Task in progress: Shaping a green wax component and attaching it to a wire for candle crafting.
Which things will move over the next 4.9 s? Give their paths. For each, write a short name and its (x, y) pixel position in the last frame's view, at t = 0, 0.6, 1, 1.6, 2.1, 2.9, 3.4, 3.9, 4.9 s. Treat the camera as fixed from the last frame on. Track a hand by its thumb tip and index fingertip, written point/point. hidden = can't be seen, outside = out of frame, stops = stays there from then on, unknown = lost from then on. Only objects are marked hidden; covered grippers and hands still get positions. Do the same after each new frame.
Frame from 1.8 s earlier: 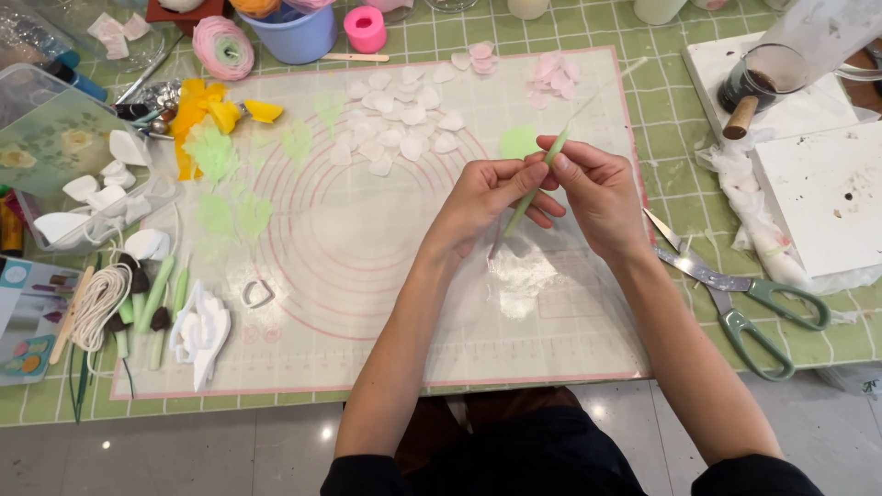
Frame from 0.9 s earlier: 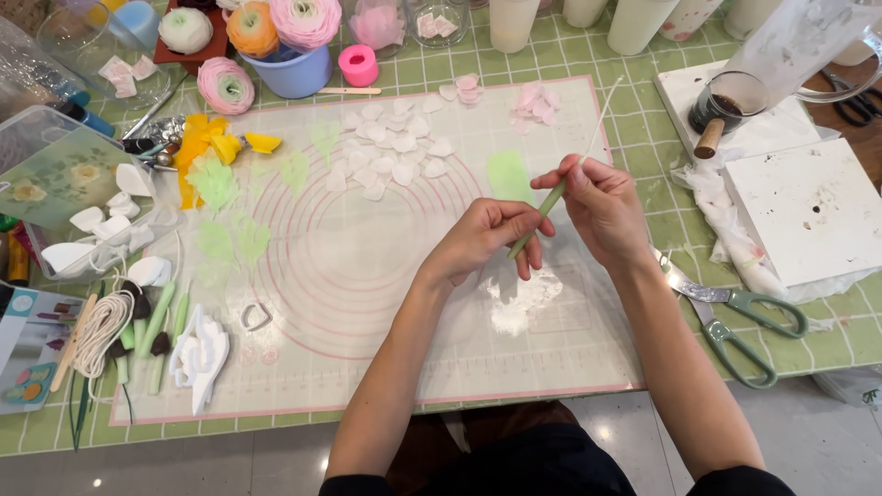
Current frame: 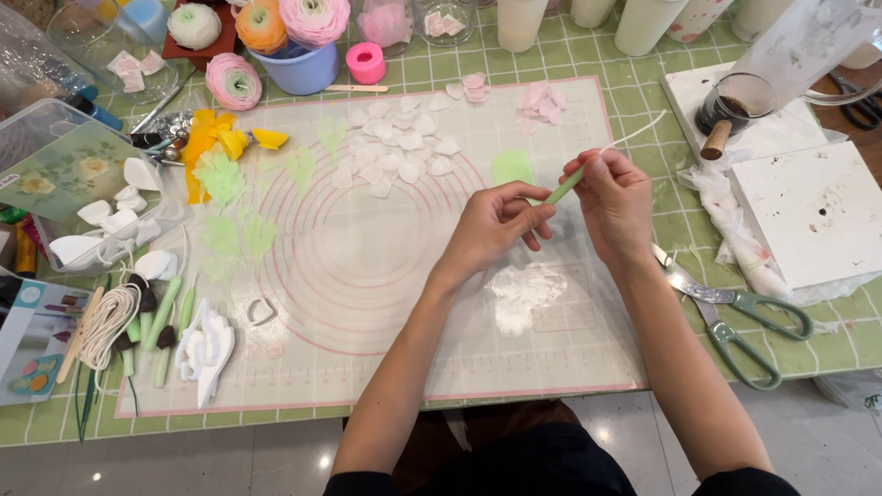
green wax stem with white wick: (558, 194) (546, 202) (548, 212) (550, 218) (519, 189) (511, 204) (512, 210) (514, 220) (505, 220)
left hand: (547, 207)/(557, 200) (552, 209)/(552, 214) (552, 207)/(564, 210) (544, 201)/(567, 217) (515, 181)/(533, 176) (508, 186)/(516, 182) (501, 183)/(508, 187) (499, 182)/(503, 187) (489, 184)/(498, 181)
right hand: (598, 156)/(586, 159) (569, 170)/(562, 163) (573, 170)/(562, 163) (563, 173)/(551, 171) (543, 185)/(510, 207) (520, 213)/(505, 227) (518, 216)/(506, 235) (513, 217)/(496, 223) (517, 228)/(501, 247)

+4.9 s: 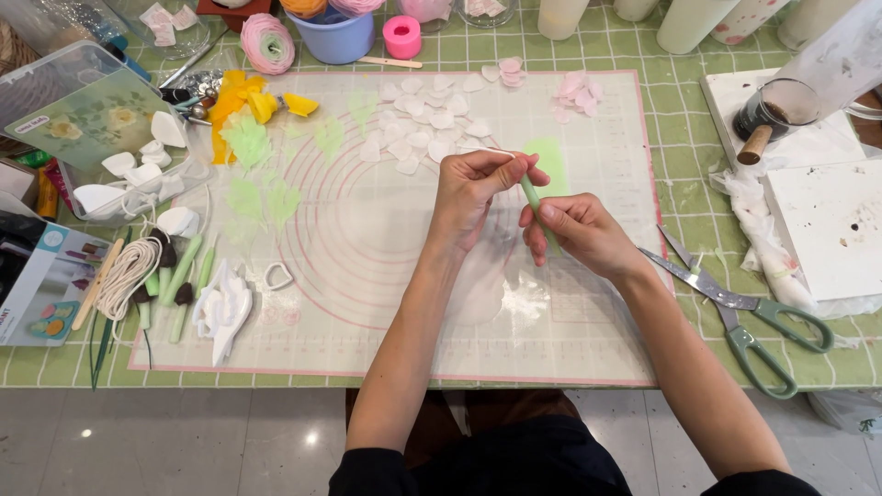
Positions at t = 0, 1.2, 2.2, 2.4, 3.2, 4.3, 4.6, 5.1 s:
green wax stem with white wick: (533, 201) (527, 195) (530, 205) (478, 250) (418, 334) (448, 328) (446, 324) (457, 304)
left hand: (522, 163)/(531, 161) (510, 146)/(523, 163) (505, 150)/(531, 148) (442, 200)/(480, 206) (418, 351)/(423, 335) (466, 350)/(466, 332) (475, 349)/(476, 336) (491, 340)/(492, 321)
right hand: (544, 211)/(525, 230) (545, 200)/(516, 215) (558, 237)/(526, 255) (511, 293)/(496, 314) (441, 345)/(418, 338) (507, 350)/(492, 337) (510, 351)/(496, 338) (522, 338)/(510, 323)

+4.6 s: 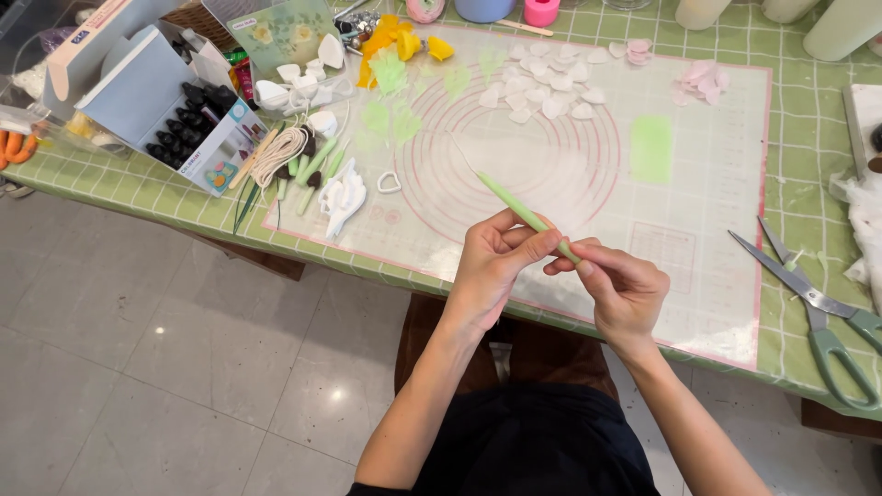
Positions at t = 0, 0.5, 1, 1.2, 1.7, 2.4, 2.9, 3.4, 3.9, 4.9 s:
green wax stem with white wick: (529, 219) (542, 210) (587, 181) (605, 155) (591, 166) (619, 149) (630, 149) (645, 133) (640, 139) (641, 143)
left hand: (552, 236)/(554, 230) (567, 234)/(571, 224) (550, 220)/(546, 201) (424, 90)/(424, 79) (417, 96)/(411, 86) (533, 71)/(530, 67) (628, 121)/(625, 120) (626, 125)/(624, 111) (632, 134)/(640, 118) (628, 134)/(632, 128)
right hand: (577, 262)/(568, 247) (589, 263)/(582, 246) (590, 182)/(572, 177) (615, 145)/(591, 138) (599, 159)/(580, 161) (628, 143)/(611, 128) (649, 139)/(634, 117) (636, 143)/(644, 123) (630, 147)/(637, 132) (630, 151)/(640, 139)

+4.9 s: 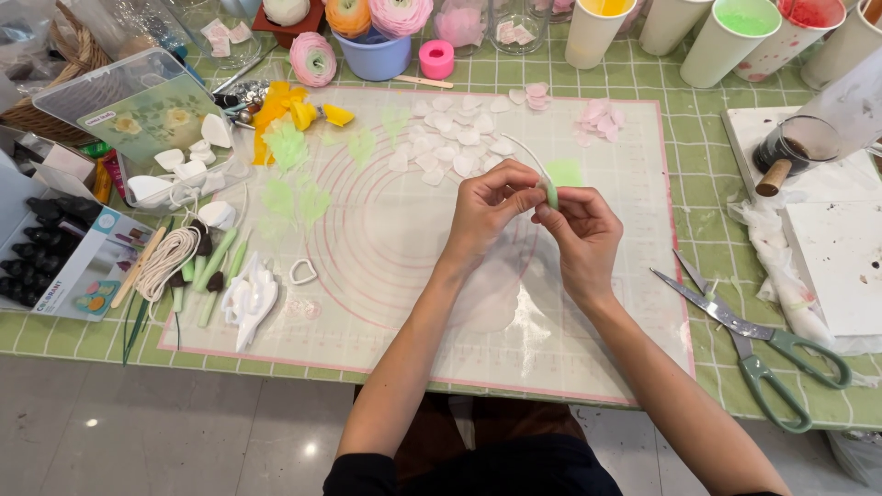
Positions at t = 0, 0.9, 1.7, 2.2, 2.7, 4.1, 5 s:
green wax stem with white wick: (553, 201) (534, 201) (538, 202) (537, 201) (540, 198) (559, 191) (551, 195)
right hand: (544, 209)/(551, 196) (537, 213)/(541, 197) (542, 211)/(542, 203) (542, 208)/(543, 205) (542, 207)/(548, 207) (578, 185)/(547, 191) (566, 189)/(547, 195)

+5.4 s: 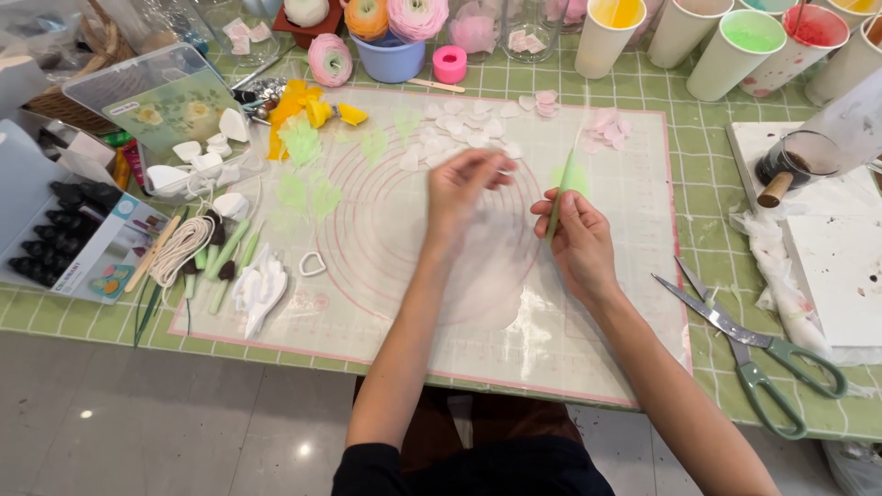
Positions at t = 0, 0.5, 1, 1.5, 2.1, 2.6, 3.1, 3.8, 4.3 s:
green wax stem with white wick: (561, 194) (537, 203) (515, 228) (493, 249) (497, 259) (491, 258) (478, 247) (219, 232) (225, 237)
left hand: (495, 159)/(502, 154) (365, 145)/(344, 136) (511, 196)/(520, 197) (477, 222)/(480, 224) (481, 243)/(491, 241) (482, 241)/(495, 238) (461, 223)/(479, 223) (215, 241)/(207, 245) (227, 262)/(210, 259)
right hand: (570, 194)/(548, 198) (553, 207)/(530, 209) (530, 233)/(506, 250) (512, 266)/(490, 287) (516, 277)/(501, 303) (517, 276)/(506, 305) (509, 286)/(487, 305) (535, 256)/(502, 252) (544, 251)/(512, 245)

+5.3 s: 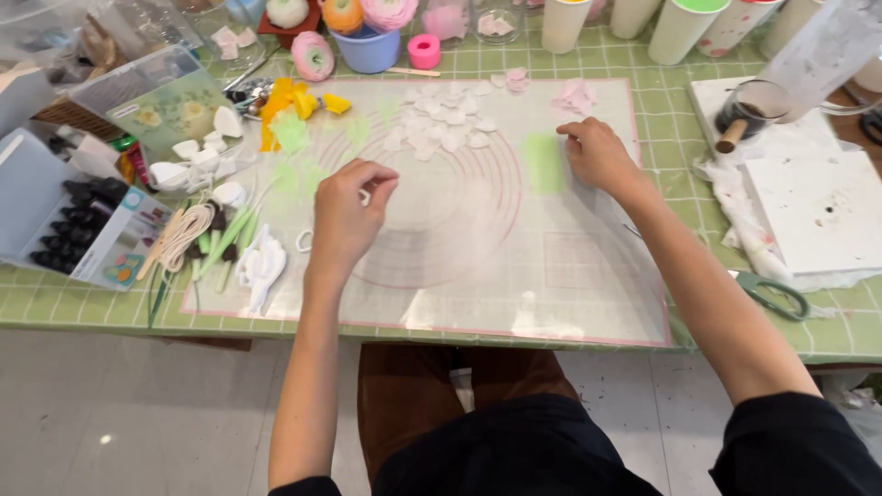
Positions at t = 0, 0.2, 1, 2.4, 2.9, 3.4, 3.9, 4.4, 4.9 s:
rectangular green wax sheet: (544, 163) (544, 163) (559, 173) (548, 194) stops
large green-handled scissors: (724, 273) (724, 273) (724, 273) (744, 220) (681, 194) (624, 170) (346, 175) (319, 194) (332, 200)
bundle of white wick cord: (183, 234) (183, 234) (183, 234) (183, 234) (183, 234) (187, 205) (163, 192) (178, 205) (196, 189)
left hand: (393, 184)/(393, 180) (292, 208)/(292, 200) (242, 210)/(246, 206) (715, 186)/(716, 180) unknown
right hand: (573, 143)/(560, 133) (551, 137)/(548, 131) (576, 139)/(573, 132) (733, 277)/(741, 276) unknown

